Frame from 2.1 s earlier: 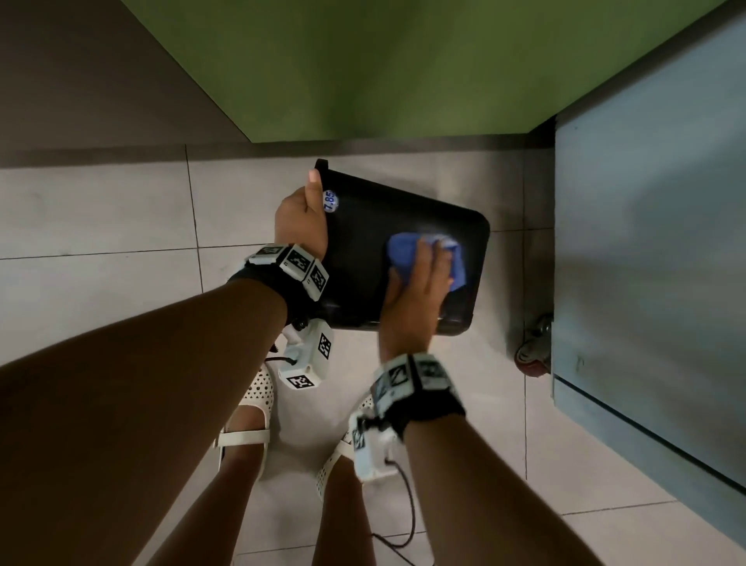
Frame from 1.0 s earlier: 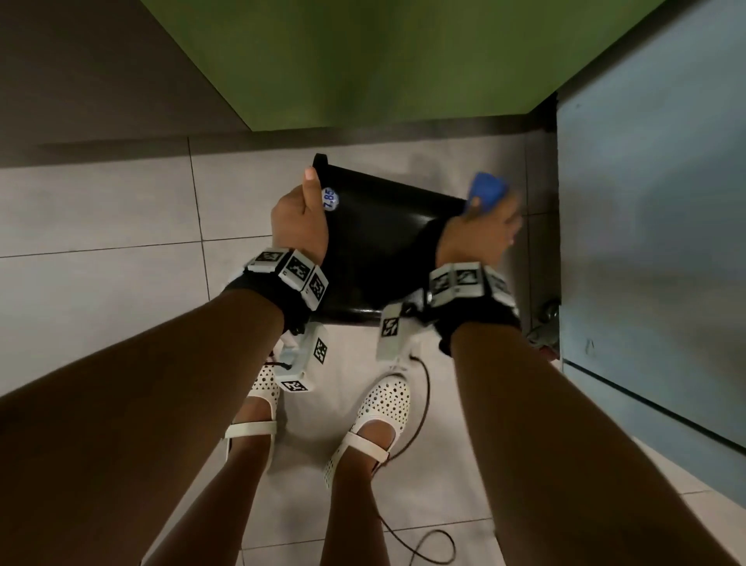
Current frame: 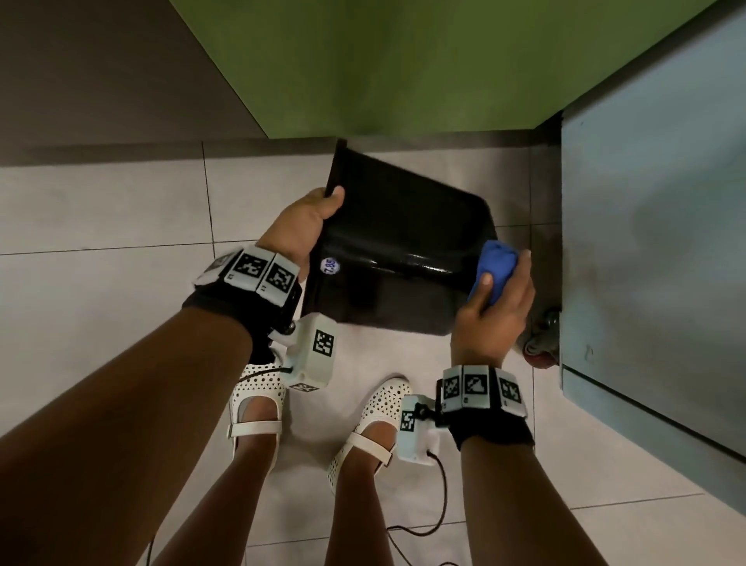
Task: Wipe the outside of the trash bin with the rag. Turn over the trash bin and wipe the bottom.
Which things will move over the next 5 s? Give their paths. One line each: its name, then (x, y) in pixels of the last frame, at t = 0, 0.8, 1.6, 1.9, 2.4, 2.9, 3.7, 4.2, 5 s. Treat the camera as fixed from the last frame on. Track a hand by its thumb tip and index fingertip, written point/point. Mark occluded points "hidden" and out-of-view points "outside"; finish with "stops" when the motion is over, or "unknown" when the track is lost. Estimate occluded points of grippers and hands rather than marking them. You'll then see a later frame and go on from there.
black plastic trash bin: (399, 243) (409, 231) (408, 238) (385, 232) (404, 249) (394, 249) (390, 249) (385, 249) (391, 249)
blue rag: (494, 268) (374, 242) (488, 256) (514, 280) (502, 288) (488, 297) (354, 194) (413, 195) (344, 186)
left hand: (344, 189)/(354, 199) (322, 210)/(353, 245) (320, 225)/(342, 266) (288, 205)/(318, 255) (295, 236)/(297, 252) (309, 220)/(328, 239) (311, 231)/(318, 211) stops
right hand: (488, 273)/(523, 252) (338, 258)/(356, 218) (477, 263)/(510, 248) (516, 270)/(532, 267) unknown

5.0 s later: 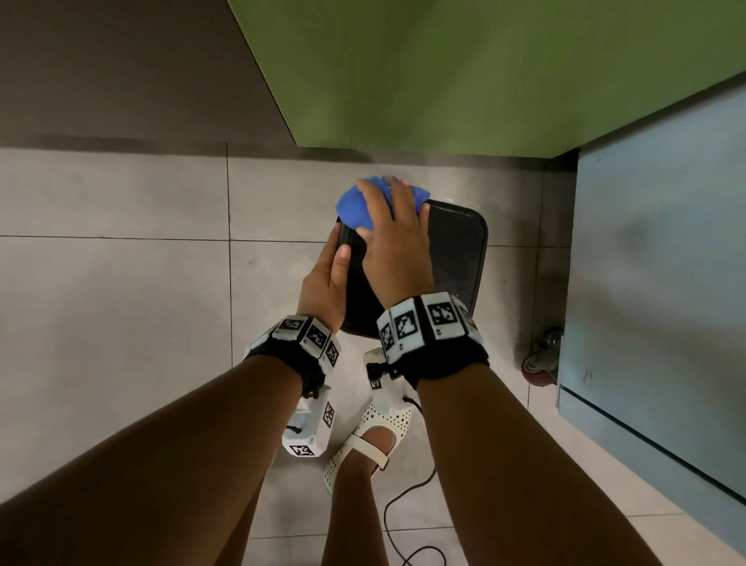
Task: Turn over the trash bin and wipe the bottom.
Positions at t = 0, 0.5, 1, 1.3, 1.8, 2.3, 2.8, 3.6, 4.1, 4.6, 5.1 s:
black plastic trash bin: (413, 266) (411, 267) (416, 264) (415, 269) (426, 269) (405, 265) (412, 265) (427, 268) stops
blue rag: (375, 204) (464, 219) (424, 200) (462, 235) (442, 205) (451, 203) (446, 202) (451, 208) (494, 229) (480, 221) (432, 251)
left hand: (342, 247)/(340, 223) (369, 212)/(360, 174) (394, 206)/(403, 190) (394, 204)/(398, 193) (386, 213)/(388, 195) (341, 252)/(326, 229) (400, 176)/(389, 195) (389, 210)/(374, 200) (394, 178)/(402, 182) (397, 175)/(412, 185) (401, 180)/(421, 186)
right hand: (369, 229)/(362, 178) (454, 241)/(475, 198) (407, 213)/(428, 173) (448, 242)/(479, 214) (426, 208)/(457, 185) (435, 209)/(459, 185) (433, 207)/(458, 179) (436, 229)/(437, 195) (481, 231)/(513, 214) (465, 222)/(493, 199) (391, 257)/(425, 230)

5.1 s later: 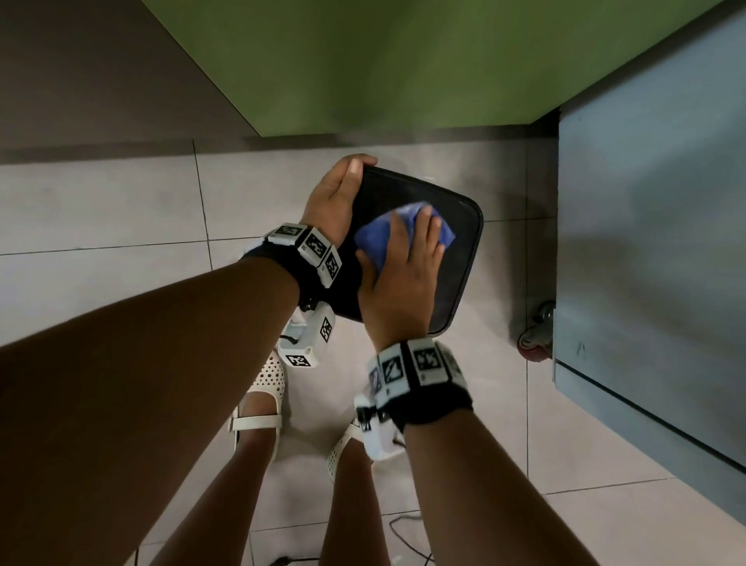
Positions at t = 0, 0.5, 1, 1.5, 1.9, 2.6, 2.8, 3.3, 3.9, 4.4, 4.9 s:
black plastic trash bin: (402, 249) (403, 249) (401, 247) (400, 245) (401, 246) (392, 255) (388, 257) (392, 258) (386, 254) (394, 254) (397, 254)
blue rag: (402, 233) (403, 256) (455, 212) (412, 187) (412, 189) (412, 179) (389, 177) (456, 233) (473, 238) (440, 186) (429, 261)
left hand: (362, 161)/(384, 166) (364, 157)/(385, 166) (359, 158)/(381, 164) (361, 156)/(383, 164) (358, 157)/(380, 164) (307, 237)/(311, 239) (350, 187)/(348, 183) (349, 184)/(351, 178) (349, 183)/(351, 173) (341, 192)/(327, 163) (353, 177)/(357, 176)
right hand: (359, 244)/(395, 213) (359, 264)/(403, 229) (425, 210)/(474, 176) (396, 185)/(425, 161) (382, 191)/(412, 168) (391, 178)/(408, 155) (369, 178)/(387, 147) (436, 227)/(470, 224) (449, 222)/(489, 233) (422, 185)/(449, 161) (386, 264)/(425, 243)

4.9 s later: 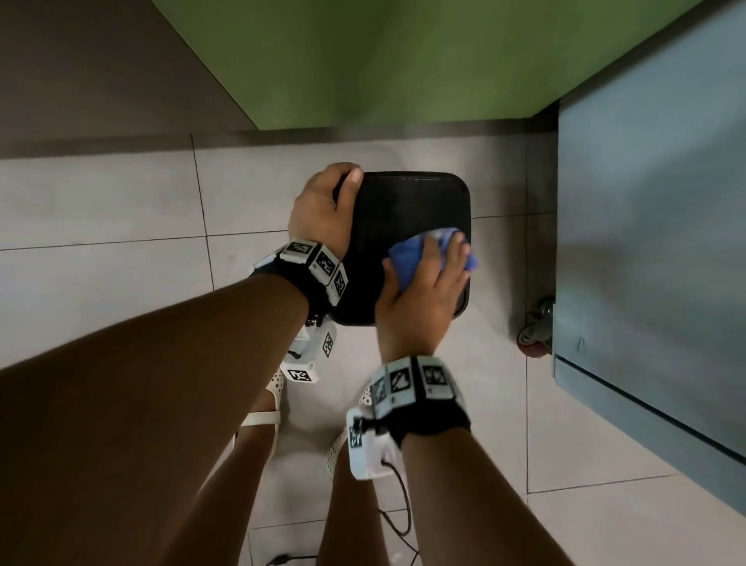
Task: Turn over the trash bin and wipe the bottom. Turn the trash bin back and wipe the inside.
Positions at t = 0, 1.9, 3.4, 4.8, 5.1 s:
black plastic trash bin: (396, 247) (395, 266) (392, 278) (385, 277) (392, 275)
blue rag: (429, 254) (481, 278) (470, 373) (428, 195) (371, 197)
left hand: (352, 169)/(356, 169) (370, 184)/(351, 242) (290, 312)/(289, 280) (321, 172)/(320, 208) (324, 171)/(326, 199)
right hand: (385, 257)/(424, 236) (472, 208)/(469, 236) (476, 314)/(466, 323) (413, 204)/(432, 176) (346, 211)/(356, 176)

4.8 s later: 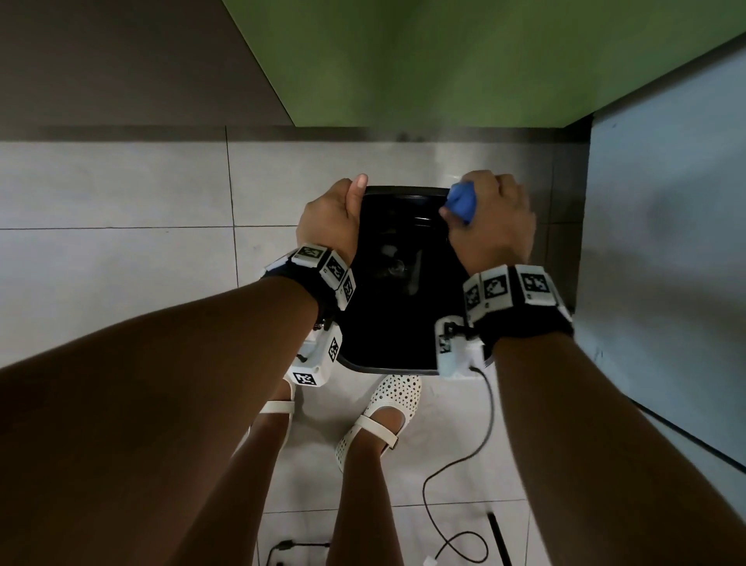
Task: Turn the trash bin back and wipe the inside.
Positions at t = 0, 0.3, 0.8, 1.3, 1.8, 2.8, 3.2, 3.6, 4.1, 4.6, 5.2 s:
black plastic trash bin: (414, 278) (421, 277) (422, 273) (425, 287) (425, 283) (422, 279) (427, 270) (412, 287) (419, 293) (427, 294) (427, 280)
blue rag: (462, 201) (406, 199) (466, 185) (393, 192) (444, 200) (487, 223) (475, 200) (402, 198) (470, 202) (440, 176) (502, 215)
left hand: (359, 173)/(355, 207) (363, 172)/(360, 198) (349, 178)/(350, 209) (381, 199)/(385, 208) (379, 202)/(383, 203) (376, 203)/(379, 199) (374, 208)/(363, 168) (400, 200)/(392, 207) (405, 197)/(401, 213) (404, 206)/(396, 213) (366, 214)/(368, 179)
right hand: (446, 209)/(466, 182) (380, 212)/(392, 178) (449, 194)/(473, 165) (387, 209)/(385, 166) (429, 215)/(453, 179) (467, 231)/(498, 205) (461, 213)/(479, 185) (400, 212)/(406, 168) (447, 197)/(493, 176) (425, 167)/(449, 153) (488, 202)/(500, 205)

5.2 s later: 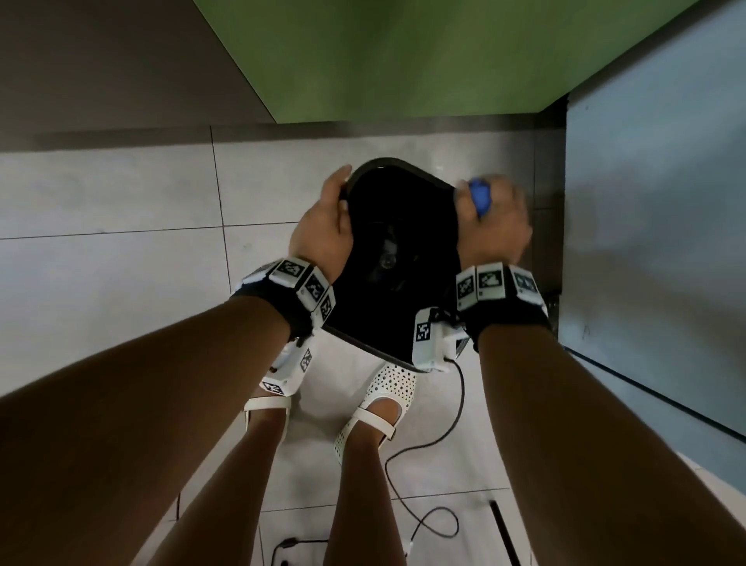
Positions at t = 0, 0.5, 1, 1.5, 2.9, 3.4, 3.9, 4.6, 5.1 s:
black plastic trash bin: (410, 264) (397, 275) (406, 279) (414, 280) (423, 270) (426, 271) (410, 274) (413, 269) (415, 269)
blue rag: (479, 196) (415, 178) (401, 176) (462, 180) (431, 179) (491, 197) (366, 171) (490, 212) (452, 196)
left hand: (346, 201)/(347, 168) (385, 186)/(377, 203) (380, 192)/(385, 199) (364, 202)/(368, 210) (344, 193)/(354, 194) (344, 193)/(355, 199) (362, 194)/(365, 187) (358, 196)/(356, 185) (360, 198)/(359, 191)
right hand: (464, 184)/(477, 187) (401, 170)/(420, 165) (382, 168)/(402, 164) (446, 162)/(471, 176) (414, 168)/(431, 167) (475, 185)/(500, 189) (352, 162)/(368, 147) (477, 193)/(491, 212) (437, 189)/(461, 185)

